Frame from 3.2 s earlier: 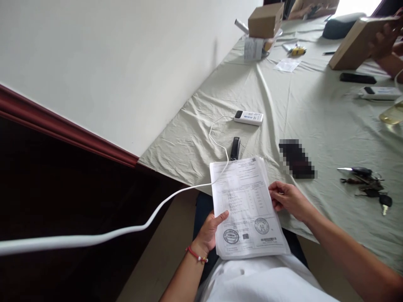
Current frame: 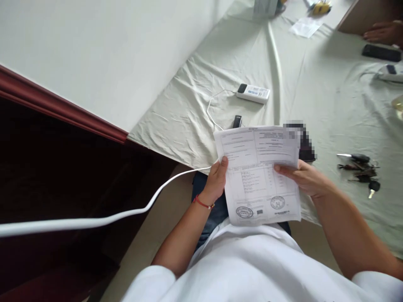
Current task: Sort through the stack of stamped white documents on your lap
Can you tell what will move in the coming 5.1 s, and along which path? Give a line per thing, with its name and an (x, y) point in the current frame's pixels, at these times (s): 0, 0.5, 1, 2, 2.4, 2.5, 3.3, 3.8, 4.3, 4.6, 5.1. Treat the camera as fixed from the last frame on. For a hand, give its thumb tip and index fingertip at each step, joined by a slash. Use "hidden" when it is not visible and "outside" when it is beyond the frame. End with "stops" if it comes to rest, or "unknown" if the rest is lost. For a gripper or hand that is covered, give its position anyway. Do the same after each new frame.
stamped white document: (261, 174) (259, 183) (261, 181) (251, 174) (251, 175) (250, 175) (248, 180) (245, 182) (243, 185) (250, 184) (244, 166)
stack of printed white documents: (260, 175) (259, 184) (262, 182) (251, 175) (251, 176) (250, 176) (248, 180) (245, 182) (243, 186) (250, 184) (244, 166)
left hand: (226, 156)/(236, 156) (231, 154)/(229, 162) (231, 152)/(228, 157) (227, 152)/(226, 161) (227, 153)/(226, 161) (226, 154)/(225, 162) (227, 157)/(227, 165) (228, 158)/(226, 168) (219, 167)/(218, 178) (224, 172)/(223, 183) (215, 165)/(218, 174)
right hand: (275, 169)/(267, 166) (272, 161)/(267, 165) (273, 158)/(273, 164) (277, 146)/(279, 137) (233, 109)/(238, 96) (225, 107)/(230, 97) (219, 116)/(222, 114) (218, 117)/(222, 115) (261, 116)/(258, 111) (286, 155)/(286, 150) (265, 156)/(261, 154)

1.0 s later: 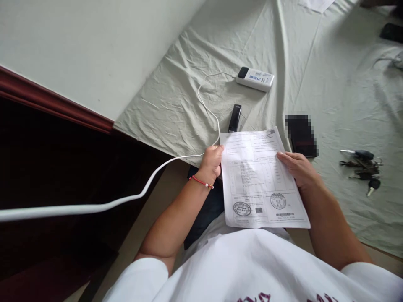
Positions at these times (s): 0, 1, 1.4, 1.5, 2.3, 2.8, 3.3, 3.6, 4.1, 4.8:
stamped white document: (261, 178) (250, 170) (250, 171) (249, 171) (246, 176) (243, 178) (241, 182) (248, 180) (243, 161) (240, 153)
stack of printed white documents: (261, 179) (252, 171) (252, 172) (252, 173) (250, 180) (249, 181) (247, 181) (253, 179) (247, 160) (244, 154)
left hand: (229, 145)/(225, 150) (225, 146)/(223, 155) (224, 147)/(224, 155) (224, 147)/(223, 156) (225, 150)/(224, 159) (226, 151)/(224, 163) (216, 162)/(215, 174) (220, 168)/(219, 179) (211, 160)/(215, 170) (207, 195)/(215, 190)
right hand: (274, 153)/(273, 160) (280, 140)/(283, 130) (233, 95)/(240, 79) (224, 93)/(230, 80) (217, 104)/(220, 101) (216, 104)/(220, 103) (265, 105)/(262, 99) (290, 151)/(289, 145) (267, 151)/(262, 149) (260, 142)/(255, 141)

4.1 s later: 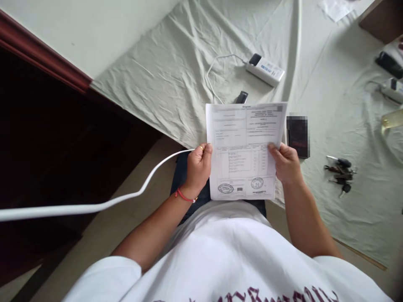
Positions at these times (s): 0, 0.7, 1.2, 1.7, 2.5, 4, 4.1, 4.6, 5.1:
stamped white document: (244, 152) (241, 144) (240, 143) (240, 143) (240, 144) (241, 146) (242, 144) (257, 133) (287, 130)
stack of printed white documents: (244, 153) (241, 139) (241, 137) (239, 137) (239, 138) (241, 143) (238, 144) (234, 145) (234, 145)
left hand: (212, 145)/(213, 156) (198, 182)/(207, 178) (195, 181)/(204, 175) stops
right hand: (270, 145)/(265, 143) (264, 136)/(258, 135) (262, 136)/(254, 137) (262, 136)/(255, 135) (261, 137)/(254, 136) (263, 136)/(268, 140) (265, 136)/(265, 141) (282, 132)/(279, 135) (298, 130)/(296, 129)

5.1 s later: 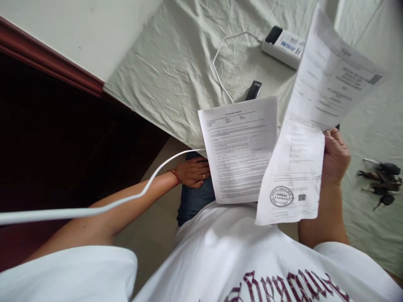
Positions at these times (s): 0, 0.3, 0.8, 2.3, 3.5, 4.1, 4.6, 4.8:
stamped white document: (309, 130) (309, 128) (309, 134) (296, 134) (297, 134) (297, 132) (302, 134) (300, 133)
right hand: (324, 130)/(322, 128) (323, 130)/(321, 126) (320, 130)/(318, 130) (316, 134)/(315, 130) stops

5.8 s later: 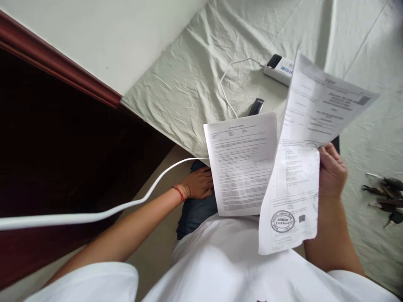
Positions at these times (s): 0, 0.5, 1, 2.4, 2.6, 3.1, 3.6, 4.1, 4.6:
stamped white document: (305, 151) (296, 148) (298, 147) (279, 150) (276, 151) (261, 164) (252, 159) (258, 165) (264, 165)
stack of printed white documents: (243, 165) (243, 165) (243, 167) (233, 169) (233, 171) (246, 171) (243, 161) (245, 166) (246, 170)
left hand: (213, 189)/(213, 191) (211, 186)/(210, 184) (217, 185)/(215, 187) (208, 181)/(207, 182) (212, 181)/(211, 178) (234, 190)/(228, 178) (234, 195)/(231, 183) (242, 211)/(244, 197) (236, 202)/(240, 188)
right hand: (319, 147)/(317, 145) (316, 147)/(314, 145) (320, 148)/(318, 145) (311, 145)/(311, 150) (308, 145)/(307, 150) (292, 152)/(291, 154) (291, 152)/(292, 143) (289, 156)/(285, 146) (303, 156)/(292, 148)

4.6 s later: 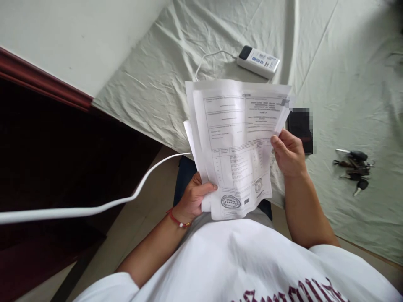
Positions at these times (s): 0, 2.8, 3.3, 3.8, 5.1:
stamped white document: (241, 149) hidden hidden (283, 127) (240, 150)
left hand: (218, 188)/(221, 175) (205, 191)/(211, 187) (201, 191)/(204, 188) stops

